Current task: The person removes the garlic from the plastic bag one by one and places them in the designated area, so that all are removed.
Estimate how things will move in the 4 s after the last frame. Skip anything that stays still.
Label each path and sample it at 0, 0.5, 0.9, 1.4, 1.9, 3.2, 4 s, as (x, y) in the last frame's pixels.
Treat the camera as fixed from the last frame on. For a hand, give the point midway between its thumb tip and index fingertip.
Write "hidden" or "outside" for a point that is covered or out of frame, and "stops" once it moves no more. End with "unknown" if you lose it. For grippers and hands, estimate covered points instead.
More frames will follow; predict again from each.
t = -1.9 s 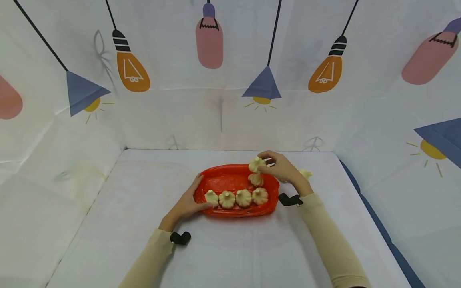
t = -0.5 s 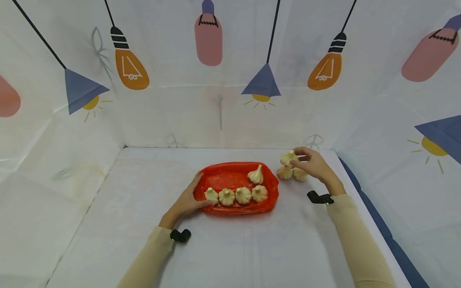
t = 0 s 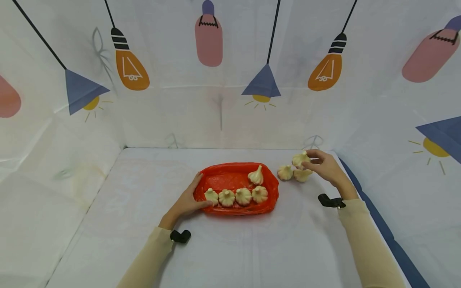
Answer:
white garlic bulb: (300, 161) (313, 162) (320, 163) (320, 170) (317, 174) stops
right hand: (306, 159) (319, 159) (327, 161) (326, 169) (323, 172) (325, 173) (332, 174)

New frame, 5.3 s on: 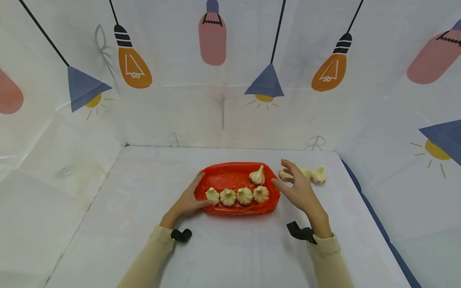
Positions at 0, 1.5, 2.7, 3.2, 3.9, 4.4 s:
long-stemmed white garlic bulb: (257, 177) (255, 176) (245, 176) (243, 177) (242, 177) (246, 174)
right hand: (278, 172) (254, 173) (247, 175) (244, 176) (242, 177) (247, 174)

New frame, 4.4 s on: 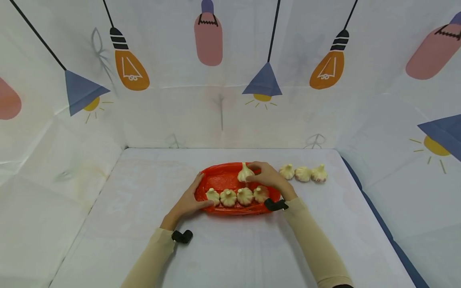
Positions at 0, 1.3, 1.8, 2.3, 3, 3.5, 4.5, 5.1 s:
long-stemmed white garlic bulb: (246, 174) (274, 155) (297, 151) (320, 149) (339, 158) (338, 166) (336, 174) (335, 173)
right hand: (246, 174) (278, 155) (304, 152) (328, 150) (348, 158) (347, 168) (345, 176) (344, 175)

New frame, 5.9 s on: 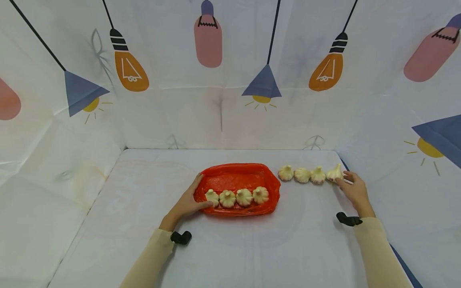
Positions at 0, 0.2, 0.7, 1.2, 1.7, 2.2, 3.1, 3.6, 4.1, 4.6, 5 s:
right hand: (345, 176) (346, 175) (343, 177) (328, 178) (309, 173) (288, 163) (239, 173) (222, 180) (213, 188) (211, 196) (209, 199)

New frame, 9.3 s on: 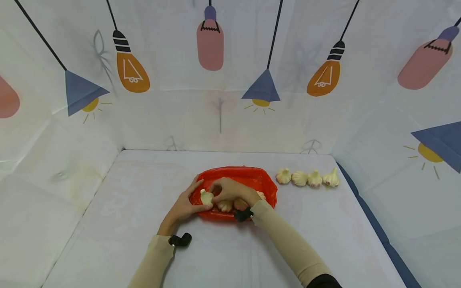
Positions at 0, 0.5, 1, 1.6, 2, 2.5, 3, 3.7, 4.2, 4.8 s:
white garlic bulb: (207, 197) (210, 192) (215, 186) (225, 180) (234, 178) (244, 176) (260, 172) (281, 175) (286, 179) (284, 188)
right hand: (210, 201) (214, 193) (220, 188) (230, 181) (240, 180) (251, 179) (268, 175) (289, 178) (294, 183) (291, 192)

